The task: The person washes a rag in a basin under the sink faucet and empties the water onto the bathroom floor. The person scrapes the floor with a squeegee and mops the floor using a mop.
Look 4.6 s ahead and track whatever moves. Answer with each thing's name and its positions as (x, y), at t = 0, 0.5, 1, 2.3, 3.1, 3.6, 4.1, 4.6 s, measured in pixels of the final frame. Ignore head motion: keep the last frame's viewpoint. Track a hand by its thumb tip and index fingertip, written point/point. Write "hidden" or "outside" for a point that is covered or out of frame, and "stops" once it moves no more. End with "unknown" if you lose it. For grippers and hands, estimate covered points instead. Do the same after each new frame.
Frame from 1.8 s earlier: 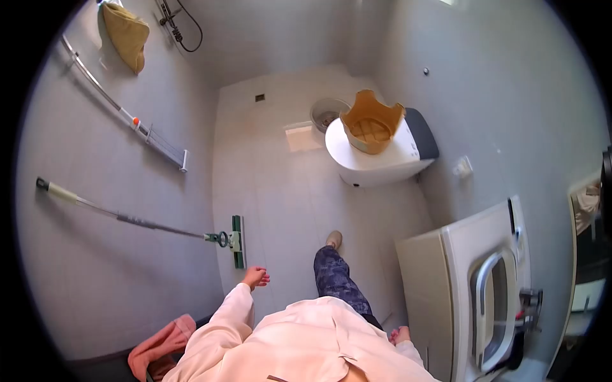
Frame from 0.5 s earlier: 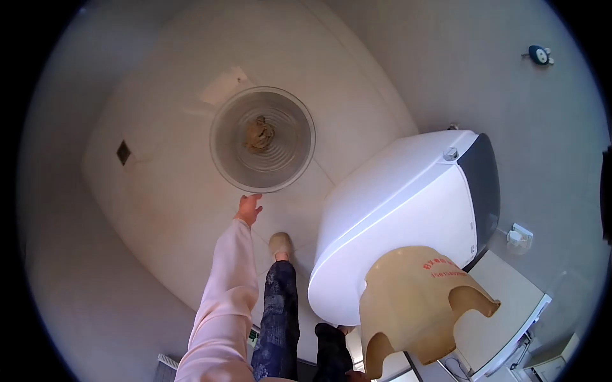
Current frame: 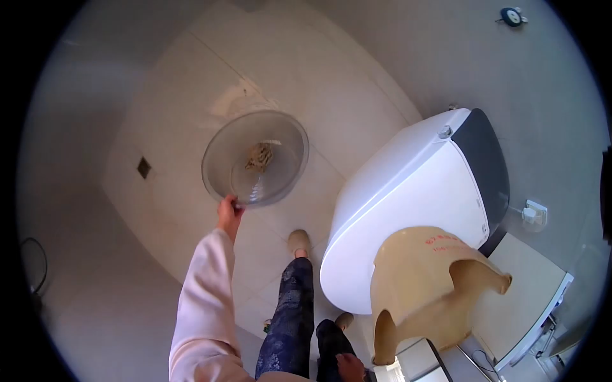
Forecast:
clear round plastic basin: (255, 159) (234, 340) outside outside (463, 357) (534, 285) (528, 291) (530, 290)
brown mottled rag: (259, 157) (230, 308) (275, 351) (345, 349) (385, 362) (385, 373) (393, 378) outside
left hand: (234, 196)/(232, 197) (214, 362)/(212, 357) outside outside outside (495, 373)/(484, 335) outside/(451, 347) (447, 348)/(441, 328)
right hand: (339, 360)/(340, 357) (259, 363)/(261, 347) (272, 354)/(282, 343) (369, 368)/(357, 359) (403, 368)/(394, 365) (403, 375)/(397, 373) (409, 381)/(404, 379) outside

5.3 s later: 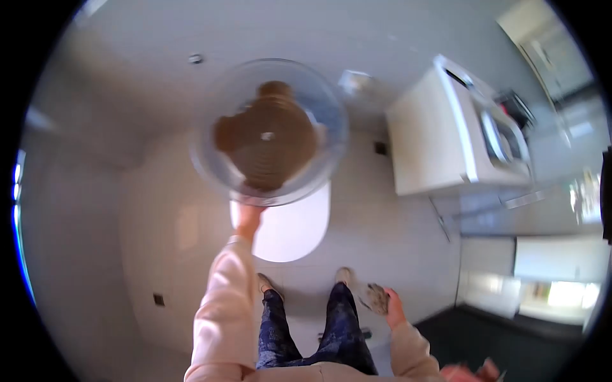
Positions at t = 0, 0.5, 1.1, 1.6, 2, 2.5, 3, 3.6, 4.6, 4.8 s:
brown mottled rag: (376, 299) (350, 297) (500, 215) (518, 145) (502, 144) (493, 143) (501, 149) stops
metal faucet lever: hidden hidden (528, 106) (528, 106) (528, 106) (528, 106) (528, 106) (511, 94) stops
left hand: (260, 189)/(261, 181) (285, 228)/(286, 217) (510, 207)/(509, 199) (519, 138)/(515, 132) (504, 143)/(496, 128) (495, 132)/(494, 137) (506, 139)/(500, 140) (504, 138)/(505, 140) stops
right hand: (387, 290)/(380, 290) (365, 287)/(359, 288) (520, 219)/(516, 218) (534, 149)/(532, 147) (517, 146)/(517, 140) (503, 141)/(499, 142) (510, 142)/(507, 144) (504, 92)/(497, 93) (508, 91)/(504, 95) (508, 91)/(503, 94)

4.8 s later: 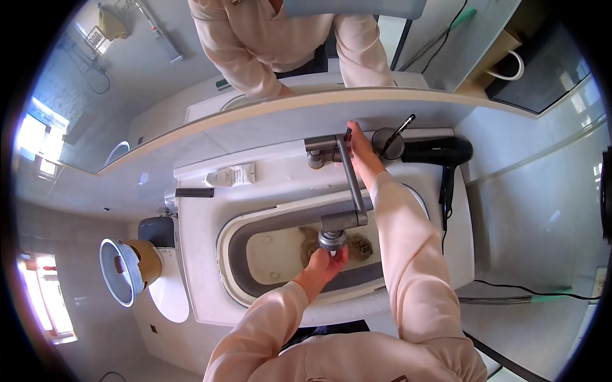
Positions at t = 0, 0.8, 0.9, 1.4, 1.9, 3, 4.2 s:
brown mottled rag: (352, 247) (352, 247) (352, 247) (352, 247) (329, 247) (329, 248) (316, 255)
metal faucet lever: (348, 136) (355, 156) stops
left hand: (332, 247)/(338, 243) (331, 243)/(339, 241) (331, 245)/(337, 242) (331, 243)/(337, 241) (312, 236)/(306, 233) (321, 232)/(326, 235) (315, 236)/(321, 238)
right hand: (349, 123)/(339, 137) (358, 155)/(348, 156) (358, 154)/(351, 160) (359, 203)/(351, 212) (336, 254)/(347, 240) (336, 246)/(345, 235) (309, 259)/(313, 258)

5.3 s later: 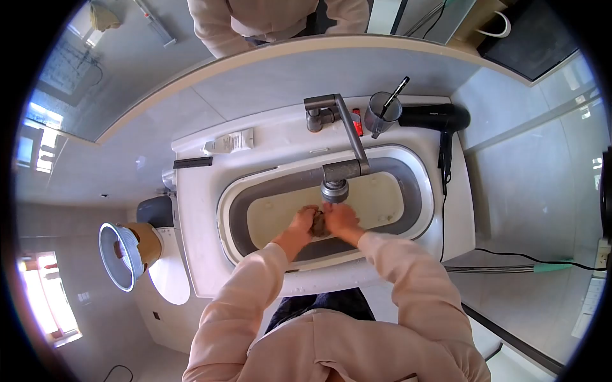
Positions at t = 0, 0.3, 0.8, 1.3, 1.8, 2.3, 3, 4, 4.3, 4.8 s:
brown mottled rag: (318, 223) (324, 218) (321, 215) (315, 208) (312, 220) (286, 228) (278, 220) (267, 234) (266, 242) (226, 253)
left hand: (313, 205)/(319, 204) (307, 223)/(315, 200) (311, 208)/(304, 195) (309, 197)/(318, 204) (311, 233)/(312, 206) (287, 246)/(288, 228) (281, 201)/(287, 205) (268, 208)/(275, 216) (262, 212)/(262, 210) (205, 257)/(210, 236)
right hand: (324, 204)/(329, 205) (336, 221)/(342, 212) (336, 225)/(342, 208) (302, 214)/(305, 214) (320, 229)/(322, 216) (287, 201)/(284, 219) (264, 237)/(268, 231) (259, 246)/(263, 246) (256, 248)/(265, 241) (253, 246)/(259, 241)

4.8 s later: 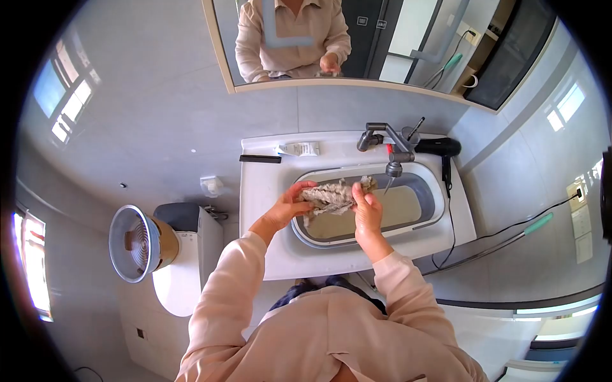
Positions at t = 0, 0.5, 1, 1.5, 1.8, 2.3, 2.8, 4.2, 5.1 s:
brown mottled rag: (333, 196) (263, 178) (267, 208) (249, 259) (338, 256) (428, 252) (429, 241) (255, 233) (248, 230)
left hand: (310, 201)/(314, 187) (269, 169)/(265, 154) (268, 220)/(278, 210) (260, 263)/(259, 246) (355, 264)/(358, 251) (436, 253)/(438, 235) (438, 249)/(449, 239) (261, 245)/(270, 233) (299, 227)/(291, 217)
right hand: (356, 189)/(356, 190) (315, 219)/(322, 204) (384, 177)/(379, 184) (391, 199)/(392, 195) (418, 212)/(416, 210) (451, 213)/(444, 214) (454, 252)/(462, 244) (383, 253)/(386, 244) (401, 132)/(388, 136)

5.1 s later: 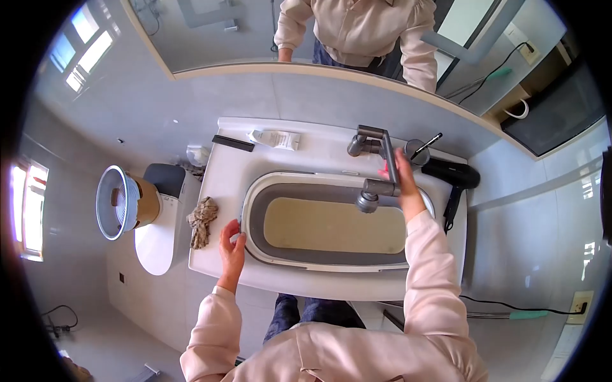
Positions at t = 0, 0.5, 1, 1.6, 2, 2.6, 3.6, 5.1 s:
white and grey oblong collapsible tub: (336, 222) (337, 222) (319, 231) (250, 292) (203, 338) (215, 381) (183, 354) (216, 360)
left hand: (242, 235)/(237, 222) (251, 213)/(247, 212) (213, 207)/(212, 201) (136, 308)/(135, 301) (150, 378)/(149, 373) outside outside outside
right hand: (401, 148)/(385, 148) (425, 230)/(438, 222) (429, 243)/(431, 238) (381, 298)/(378, 286) (239, 334)/(235, 326) (169, 350)/(167, 344) (140, 328)/(143, 324) (180, 331)/(185, 329)

